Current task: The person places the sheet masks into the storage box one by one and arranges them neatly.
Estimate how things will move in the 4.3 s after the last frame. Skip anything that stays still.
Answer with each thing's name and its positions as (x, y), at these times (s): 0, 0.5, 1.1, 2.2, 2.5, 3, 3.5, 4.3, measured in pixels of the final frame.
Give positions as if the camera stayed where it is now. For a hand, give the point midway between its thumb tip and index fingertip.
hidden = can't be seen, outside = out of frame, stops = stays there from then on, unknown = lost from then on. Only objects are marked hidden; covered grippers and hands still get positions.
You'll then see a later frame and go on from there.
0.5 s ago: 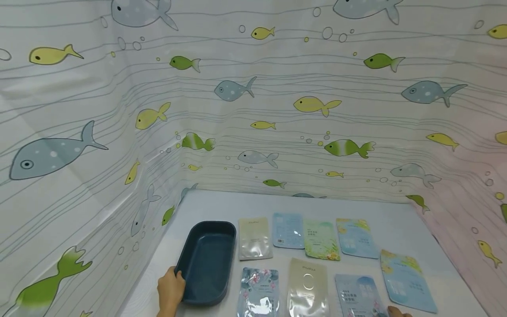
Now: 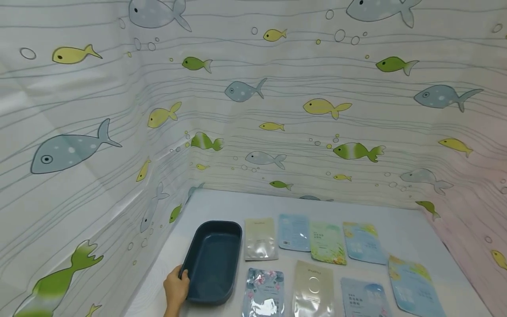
blue sheet mask packet with pink flowers: hidden (353, 278) (313, 255) (227, 259) (218, 266) (211, 272) stops

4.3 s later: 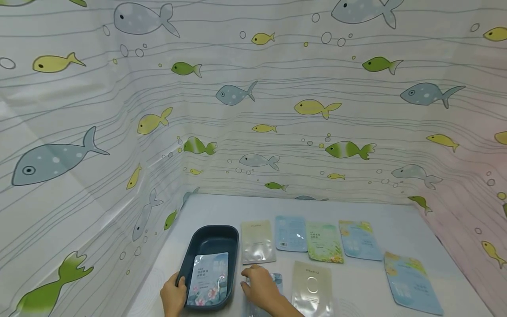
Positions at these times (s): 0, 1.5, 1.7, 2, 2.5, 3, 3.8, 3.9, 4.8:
large beige-gold sheet mask packet: (312, 291) (310, 291) (308, 292) (309, 282) (284, 266) (257, 264) (221, 265) (213, 268) (209, 270)
right hand: (236, 281) (322, 308) (322, 313) (324, 297) (300, 279) (271, 272) (235, 273) (229, 275) (219, 276)

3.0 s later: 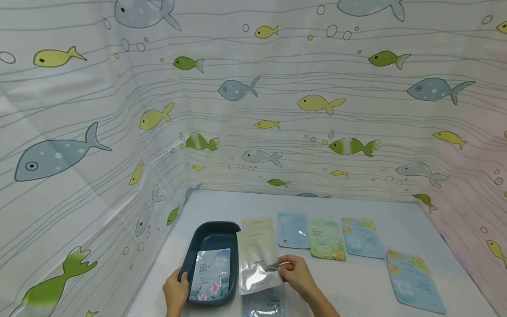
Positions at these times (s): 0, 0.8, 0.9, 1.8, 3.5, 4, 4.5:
large beige-gold sheet mask packet: (259, 262) (224, 261) (216, 264) (211, 267) stops
right hand: (273, 270) (237, 270) (231, 272) (221, 272) (222, 272) (258, 278) (275, 296)

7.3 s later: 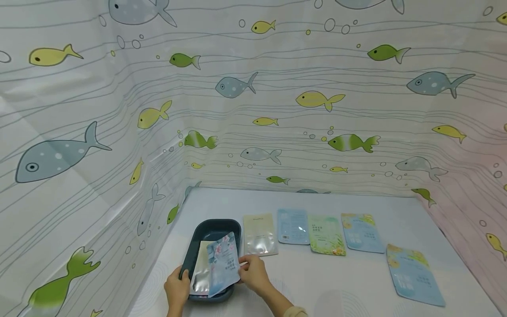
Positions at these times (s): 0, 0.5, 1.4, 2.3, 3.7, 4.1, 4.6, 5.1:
blue sheet mask packet with floral top: (223, 264) (216, 267) (210, 271) stops
right hand: (234, 270) (224, 274) (217, 289) (209, 285) (277, 280) (310, 275) (369, 273) (418, 284)

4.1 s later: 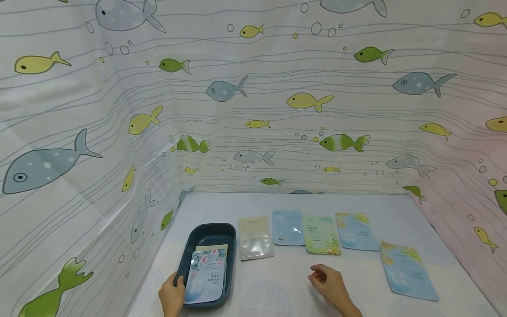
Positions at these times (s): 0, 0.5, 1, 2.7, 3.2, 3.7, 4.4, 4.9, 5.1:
light blue sheet mask packet with yellow top: (408, 270) (408, 270) (404, 268) (403, 259) (378, 252) (353, 248) (314, 249) (291, 250) (283, 250)
right hand: (305, 275) (363, 271) (412, 280) (434, 296) (405, 278) (379, 273) (335, 267) (309, 263) (302, 262)

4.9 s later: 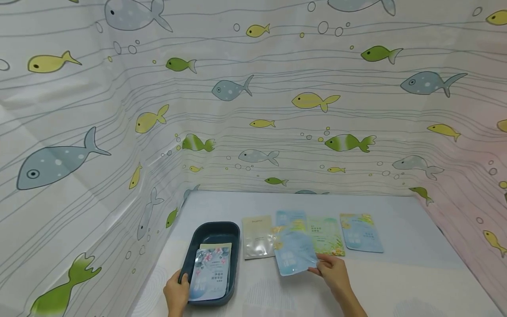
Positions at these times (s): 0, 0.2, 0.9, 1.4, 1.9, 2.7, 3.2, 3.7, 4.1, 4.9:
light blue sheet mask packet with yellow top: (295, 250) (287, 250) (252, 257) (232, 261) (216, 269) (209, 275) stops
right hand: (313, 263) (306, 262) (270, 264) (247, 266) (230, 273) (219, 288) unknown

